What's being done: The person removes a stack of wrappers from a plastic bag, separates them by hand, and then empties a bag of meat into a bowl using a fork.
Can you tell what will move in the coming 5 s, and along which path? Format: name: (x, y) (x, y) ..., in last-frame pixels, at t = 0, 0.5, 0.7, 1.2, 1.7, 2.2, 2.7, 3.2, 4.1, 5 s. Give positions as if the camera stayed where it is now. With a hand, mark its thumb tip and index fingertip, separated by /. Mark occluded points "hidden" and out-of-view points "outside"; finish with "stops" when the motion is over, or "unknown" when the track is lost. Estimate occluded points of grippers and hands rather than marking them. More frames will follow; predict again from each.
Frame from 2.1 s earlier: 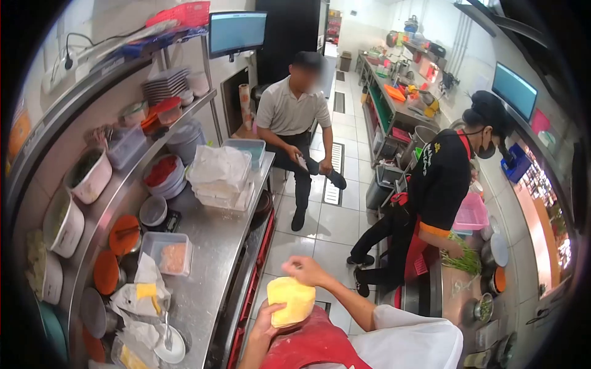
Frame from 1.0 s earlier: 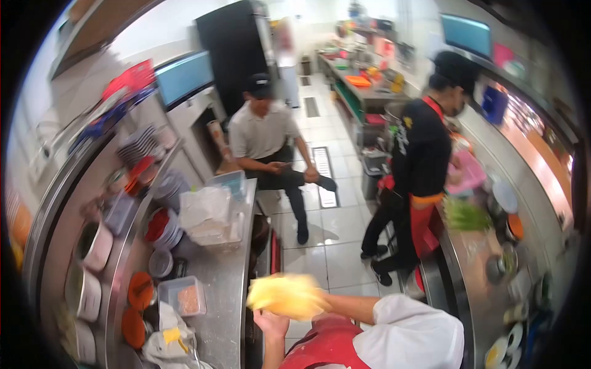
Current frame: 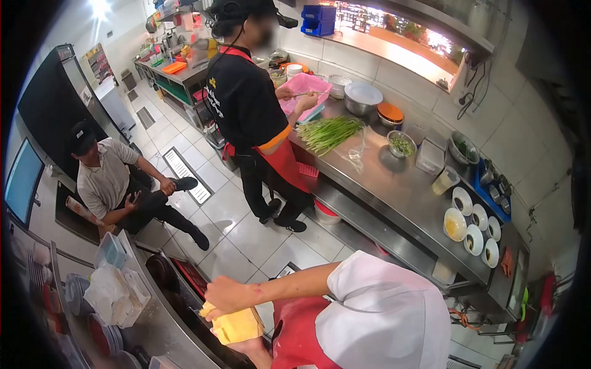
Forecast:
stack of yellow wonton wrappers: (235, 324) (231, 320) (228, 318) (233, 331) (228, 337) (237, 324) (225, 321) (207, 319) (210, 346) (200, 342)
left hand: (213, 329)/(216, 308) (212, 337)/(215, 314) (217, 331)/(217, 317) (231, 329)/(228, 319) (222, 321)/(221, 313) (215, 331)/(217, 316) (215, 339)/(215, 316) (209, 325)/(204, 322) (192, 358)/(191, 335) (196, 354)/(191, 354)
right hand: (216, 316)/(212, 298) (222, 299)/(217, 308) (220, 303)/(221, 303) (202, 328)/(210, 323) (206, 328)/(209, 325) (217, 320)/(228, 303) (219, 288)/(218, 308) (199, 308)/(200, 304) (192, 349)/(189, 337) (198, 332)/(196, 329)

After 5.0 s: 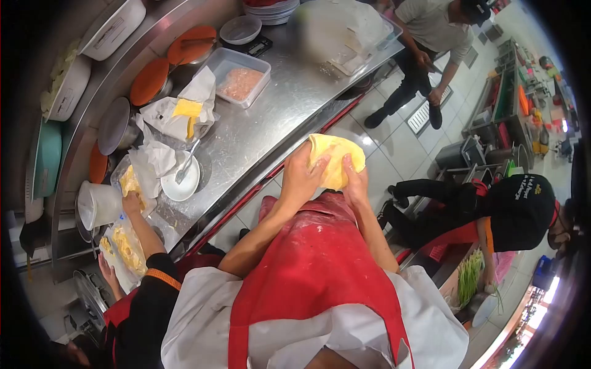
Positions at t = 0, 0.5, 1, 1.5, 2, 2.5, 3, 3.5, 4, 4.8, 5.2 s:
stack of yellow wonton wrappers: (336, 160) (330, 168) (337, 173) (330, 164) (316, 167) (314, 169) (313, 175) (309, 191) (311, 191) (314, 186) (320, 171)
left hand: (327, 158)/(325, 148) (326, 165)/(323, 148) (274, 140)/(303, 136) (272, 145)/(311, 137) (310, 161)/(312, 151) (320, 166)/(315, 151) (323, 165)/(309, 145) (299, 180)/(291, 136) (300, 177)/(285, 137) (315, 183)/(283, 137) (288, 162)/(298, 142)
right hand: (346, 156)/(341, 147) (341, 160)/(319, 152) (336, 143)/(329, 138) (312, 150)/(316, 135) (329, 144)/(334, 125) (327, 151)/(301, 153) (314, 153)/(296, 153) (307, 170)/(291, 177) (304, 170)/(291, 176) (322, 168)/(304, 157) (321, 164)/(331, 150)

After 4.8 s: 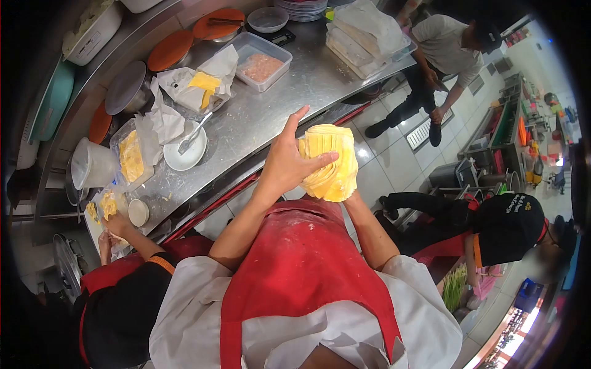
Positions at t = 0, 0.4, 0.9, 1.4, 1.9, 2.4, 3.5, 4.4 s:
stack of yellow wonton wrappers: (329, 162) (337, 148) (323, 157) (327, 158) (329, 152) (328, 151) (304, 159) (314, 149)
left hand: (333, 157)/(307, 111) (308, 135)/(317, 121) (298, 131)/(331, 132) (296, 135)/(333, 134) (331, 154)/(327, 140) (321, 158)/(306, 134) (276, 141)/(308, 133) (310, 162)/(305, 137)
right hand: (337, 148)/(320, 136) (341, 140)/(351, 129) (337, 147)/(344, 132) (341, 142)/(349, 134) (366, 156)/(325, 153) (341, 138)/(336, 136) (301, 146)/(314, 132) (330, 135)/(329, 132)

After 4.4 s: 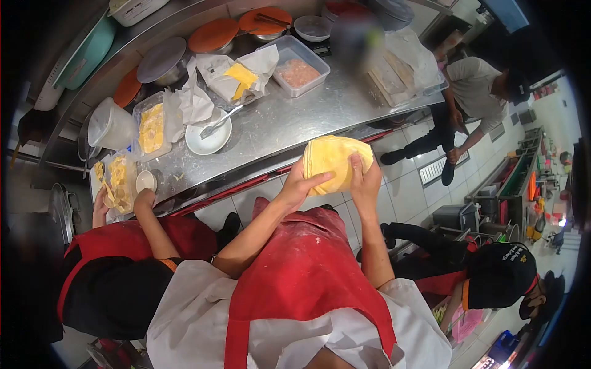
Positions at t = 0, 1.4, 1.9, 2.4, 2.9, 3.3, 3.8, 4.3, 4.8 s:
stack of yellow wonton wrappers: (336, 164) (330, 167) (333, 161) (337, 169) (337, 172) (304, 157) (279, 91) (284, 63) (226, 77)
left hand: (330, 176)/(330, 151) (329, 175)/(330, 150) (311, 146)/(332, 144) (306, 140)/(344, 147) (335, 165)/(339, 157) (299, 153)/(303, 141) (248, 81)/(256, 83) (231, 96)/(222, 97) (229, 104)/(220, 104)
right hand: (354, 155)/(353, 151) (362, 163)/(336, 157) (342, 155)/(349, 148) (344, 146)/(357, 147) (348, 143)/(349, 154) (320, 132)/(317, 134) (279, 72)/(286, 69) (273, 50)/(278, 48) (222, 57)/(227, 55)

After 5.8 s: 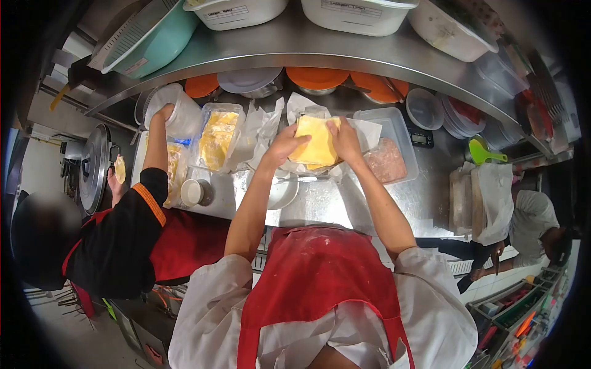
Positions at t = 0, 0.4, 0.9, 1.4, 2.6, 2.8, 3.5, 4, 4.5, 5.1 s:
stack of yellow wonton wrappers: (316, 141) (324, 143) (325, 144) (330, 145) (325, 145) (325, 144) (319, 144) stops
clear plastic bag of minced meat: (384, 161) (384, 161) (384, 161) (385, 168) (388, 172) (387, 170) (399, 186) (350, 213) (339, 225) (337, 220)
left hand: (311, 135)/(313, 129) (315, 135)/(316, 122) (319, 131)/(318, 111) (319, 133)/(320, 113) (323, 126)/(324, 107) (318, 127)/(322, 108) (382, 190)/(385, 177) (332, 223)/(334, 219) (330, 234)/(325, 231) (327, 226)/(322, 223)
right hand: (330, 121)/(337, 120) (336, 137)/(344, 136) (351, 143)/(357, 140) (383, 152)/(380, 142) (408, 159)/(407, 156) (407, 156)/(404, 152) (408, 177)/(405, 181) (346, 222)/(345, 214) (328, 230)/(331, 228) (325, 224)/(330, 222)

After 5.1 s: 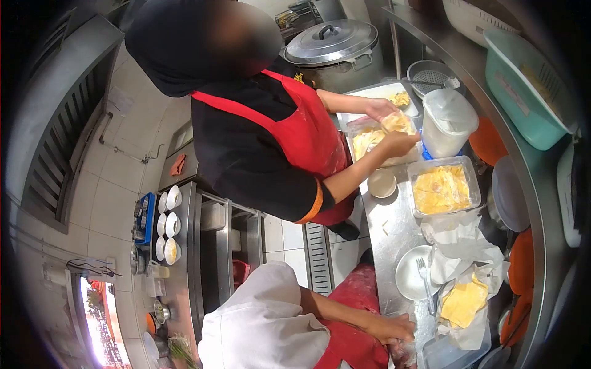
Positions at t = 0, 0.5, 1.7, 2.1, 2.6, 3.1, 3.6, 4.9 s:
clear plastic bag of minced meat: (401, 351) (397, 352) (394, 351) (395, 350) (403, 347) (399, 343) (407, 340) (403, 298)
left hand: (396, 349)/(398, 345) (389, 348)/(394, 345) (382, 347)/(382, 339) (390, 339)/(388, 332) (394, 342)/(393, 329) (386, 337)/(397, 325) (405, 323)/(407, 315) (391, 299)/(395, 282)
right hand: (398, 348)/(399, 347) (398, 351)/(399, 350) outside outside (402, 365)/(404, 366) (397, 361)/(405, 357) (423, 355)/(423, 353) (400, 313)/(416, 309)

